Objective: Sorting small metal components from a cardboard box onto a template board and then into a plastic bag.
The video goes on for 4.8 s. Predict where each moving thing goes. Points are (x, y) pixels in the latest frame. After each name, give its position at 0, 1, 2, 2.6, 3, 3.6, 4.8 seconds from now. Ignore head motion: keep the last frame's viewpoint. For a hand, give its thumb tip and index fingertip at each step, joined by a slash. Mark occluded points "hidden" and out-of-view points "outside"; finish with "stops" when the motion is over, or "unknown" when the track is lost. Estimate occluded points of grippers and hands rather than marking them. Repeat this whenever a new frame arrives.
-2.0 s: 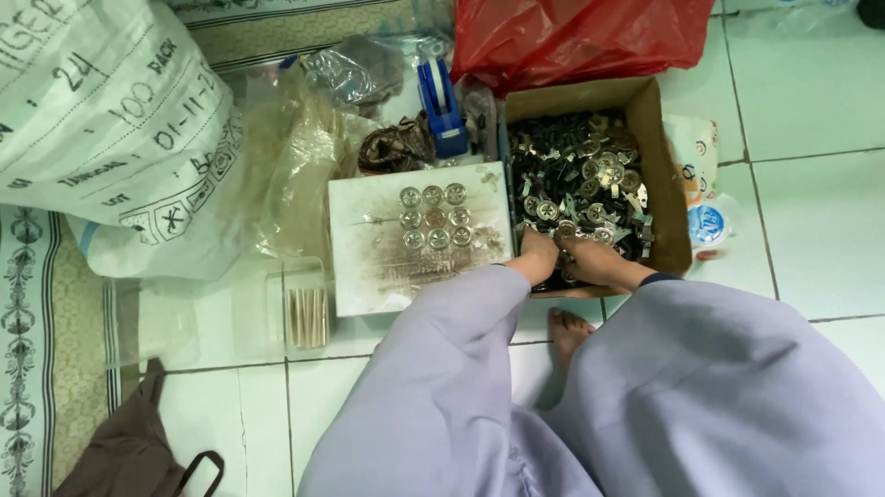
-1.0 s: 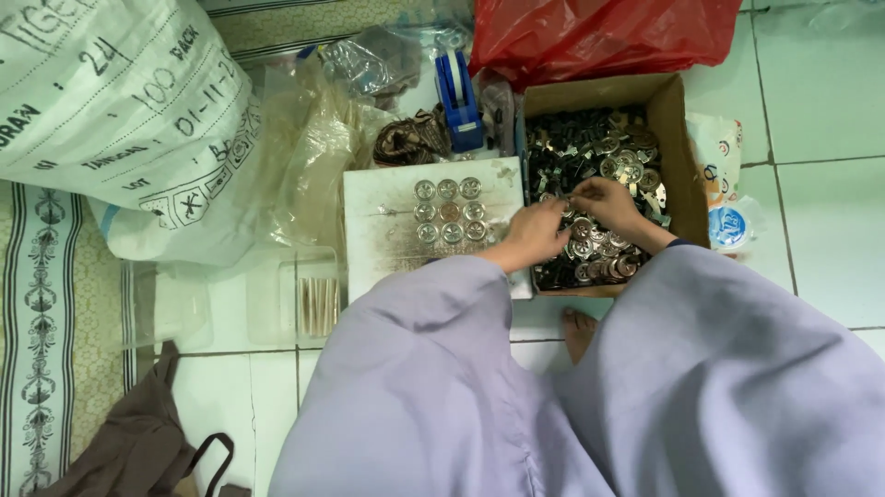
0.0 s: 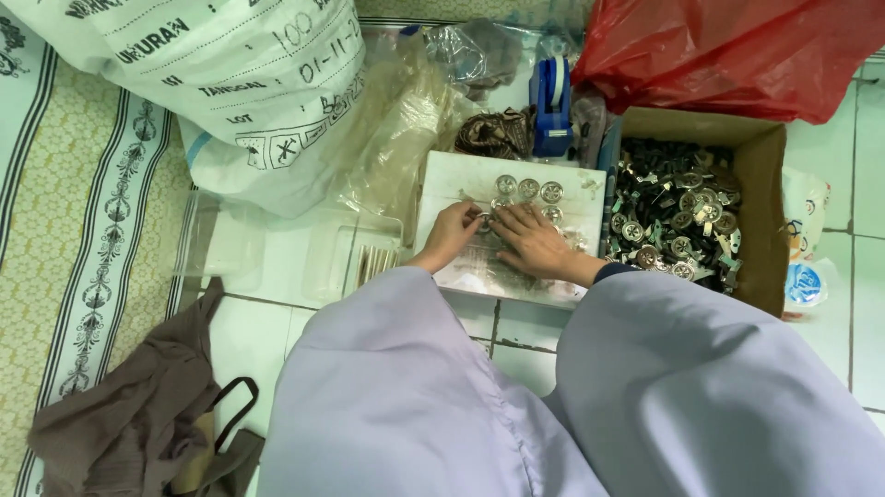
clear plastic bag: hidden (375, 183) (489, 165) (518, 203) (513, 202) (444, 153) (467, 223)
left hand: (479, 221)/(479, 214) (391, 206)/(389, 202) (459, 266)/(467, 254) (496, 163)/(513, 173) (525, 202)/(508, 203) (403, 158)/(410, 152) (473, 203)/(468, 198)
right hand: (499, 255)/(491, 222) (388, 198)/(391, 176) (523, 138)/(519, 104) (539, 196)/(540, 184) (521, 208)/(524, 202) (508, 213)/(507, 202) (493, 207)/(494, 205)

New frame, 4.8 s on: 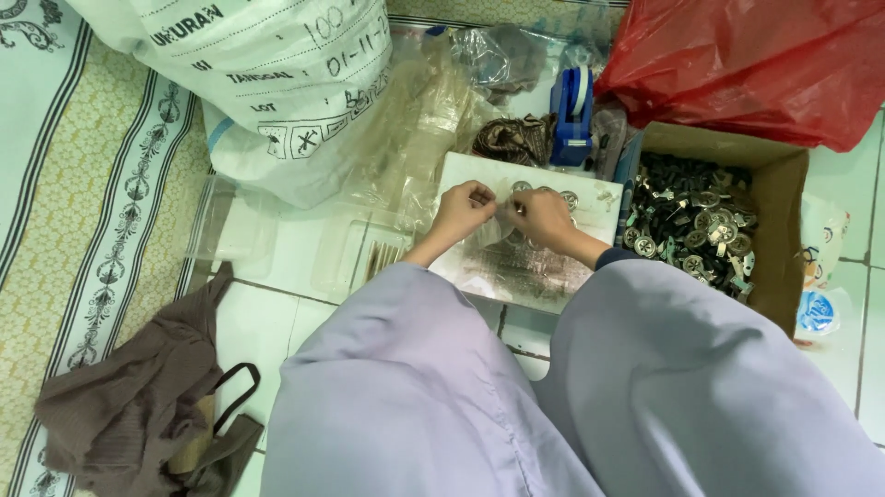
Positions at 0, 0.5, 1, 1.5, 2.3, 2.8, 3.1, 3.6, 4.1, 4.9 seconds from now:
clear plastic bag: (487, 225) (491, 226) (475, 199) (468, 182) (487, 220) (445, 161) (444, 175) (505, 226) (499, 229) (454, 207)
round silver metal disc: (519, 237) (519, 237) (519, 237) (519, 237) (519, 237) (519, 237) (514, 232) (539, 202) (521, 226) hidden
left hand: (494, 206)/(489, 200) (503, 208)/(500, 206) (462, 174)/(457, 177) (466, 170)/(458, 180) (503, 199)/(499, 194) (430, 146)/(424, 140) (424, 156)/(415, 151) (503, 205)/(500, 199) (514, 203)/(507, 204) (443, 171)/(441, 184)
right hand: (514, 211)/(515, 210) (539, 207)/(534, 200) (530, 205)/(528, 196) (523, 220)/(515, 197) (518, 207)/(528, 198) (520, 203)/(524, 197) (519, 240)/(511, 220) (537, 207)/(543, 202) (526, 229)/(531, 217) (521, 197)/(531, 178)

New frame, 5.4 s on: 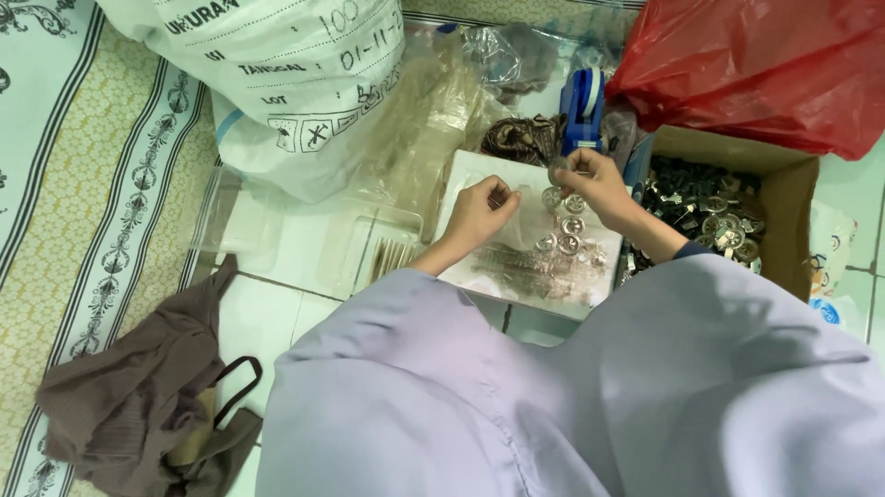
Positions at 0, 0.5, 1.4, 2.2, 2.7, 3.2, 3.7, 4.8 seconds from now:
clear plastic bag: (514, 221) (517, 220) (510, 221) (529, 220) (510, 226) (470, 207) (475, 201) (517, 215)
round silver metal disc: (557, 171) (550, 197) hidden hidden hidden hidden hidden hidden
round copper-colored metal disc: (550, 221) (550, 221) (545, 220) (554, 196) (546, 206) hidden hidden hidden
left hand: (517, 198)/(506, 204) (515, 194)/(506, 203) (505, 197)/(499, 206) (530, 196)/(524, 211) (526, 197)/(518, 210) (444, 167)/(437, 191) (462, 165)/(453, 187) (497, 184)/(490, 203)
right hand: (553, 175)/(564, 174) (547, 183)/(546, 194) (549, 228)/(541, 207) (558, 214)/(550, 207) (549, 220)/(560, 212) (541, 232)/(549, 222) (535, 253)/(539, 233) (556, 180)/(558, 180)

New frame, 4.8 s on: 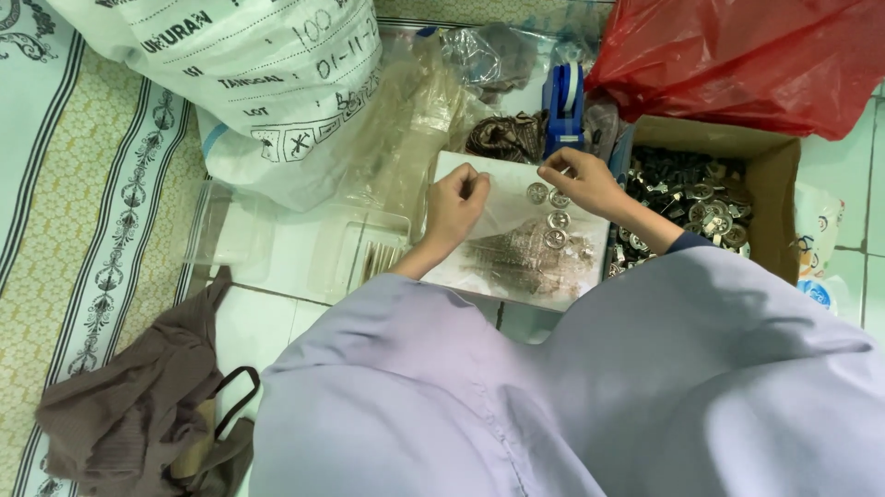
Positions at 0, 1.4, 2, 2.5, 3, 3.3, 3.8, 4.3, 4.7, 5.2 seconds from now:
clear plastic bag: (505, 207) (506, 218) (508, 206) (475, 202) (511, 218) (512, 218) (508, 212) (444, 198) (504, 210) (515, 221)
round silver metal disc: (536, 193) (566, 165) hidden hidden hidden hidden hidden hidden hidden hidden
round silver metal disc: (560, 199) (560, 199) (560, 199) (558, 197) (564, 192) (561, 193) (549, 184) hidden hidden hidden
left hand: (484, 178)/(478, 196) (509, 196)/(496, 212) (489, 181)/(488, 200) (453, 167)/(452, 189) (503, 196)/(497, 210) (502, 193)/(498, 209) (490, 188)/(487, 207) (400, 160)/(404, 188) (487, 182)/(485, 203) (506, 202)/(499, 218)
right hand: (543, 172)/(546, 171) (557, 165)/(577, 171) (556, 162)/(556, 170) (564, 208)/(562, 186) (563, 204)/(567, 197) (566, 200)/(574, 196) (543, 179)/(542, 180) (565, 231)/(554, 207) (562, 227)/(550, 207) (566, 222)/(558, 209)

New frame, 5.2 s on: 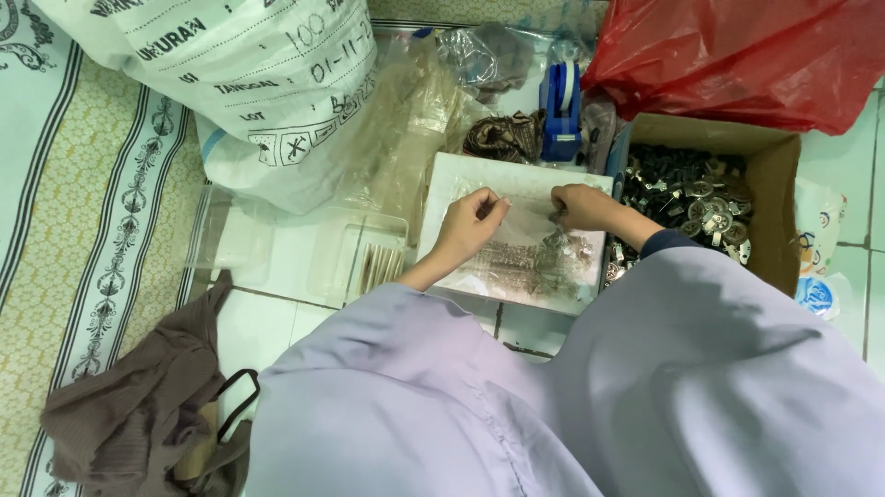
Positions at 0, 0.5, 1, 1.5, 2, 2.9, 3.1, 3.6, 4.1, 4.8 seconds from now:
clear plastic bag: (514, 221) (511, 222) (475, 206) (507, 214) (518, 222) (507, 200) (506, 206) (568, 122) (513, 144) (477, 140)
left hand: (505, 202)/(499, 218) (504, 200)/(497, 217) (443, 170)/(444, 191) (488, 184)/(480, 202) (508, 202)/(498, 216) (483, 170)/(488, 195) (466, 164)/(477, 187) (470, 162)/(467, 150) (515, 230)/(514, 220) (497, 204)/(502, 195)
right hand: (566, 221)/(557, 208) (546, 223)/(551, 220) (545, 216)/(550, 210) (546, 243)/(555, 225) (547, 243)/(560, 233) (547, 178)/(540, 177) (522, 244)/(521, 188) (530, 188)/(520, 195) (533, 235)/(525, 209) (543, 214)/(520, 171)

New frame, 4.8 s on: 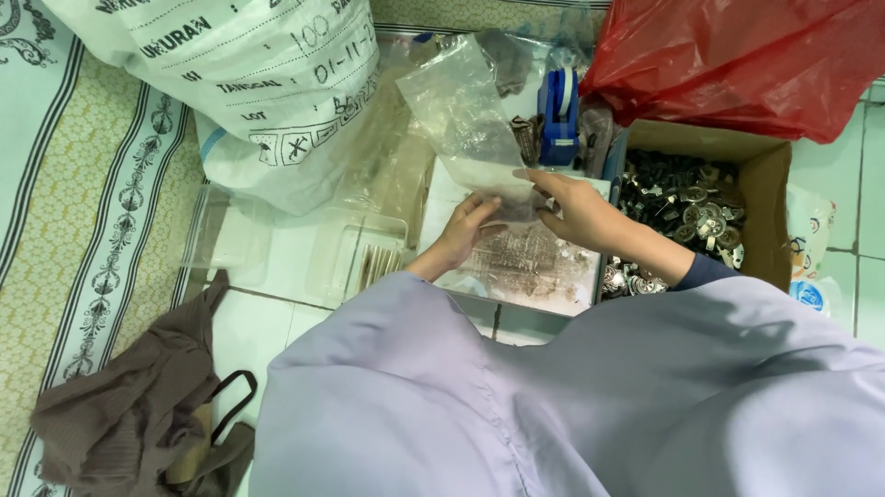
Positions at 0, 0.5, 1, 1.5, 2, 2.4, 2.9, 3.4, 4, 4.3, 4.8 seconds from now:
clear plastic bag: (477, 138) (507, 123) (590, 137) (547, 116) (529, 153) (527, 210) (523, 206) (517, 207) (513, 222) stops
left hand: (496, 202)/(501, 193) (516, 215)/(510, 199) (514, 216)/(513, 194) (508, 207)/(504, 189) (507, 239)/(506, 223) (510, 248)/(490, 257) (502, 196)/(508, 190) (497, 179)/(503, 169) (478, 186)/(493, 187) (490, 192)/(484, 168) (485, 190)/(487, 175)
right hand: (543, 212)/(521, 169) (544, 211)/(533, 173) (538, 225)/(523, 207) (533, 220)/(524, 211) (528, 236)/(521, 225) (532, 243)/(523, 240) (544, 188)/(532, 181) (555, 173)/(544, 163) (563, 184)/(544, 191) (556, 193)/(538, 192) (547, 186)/(544, 178)

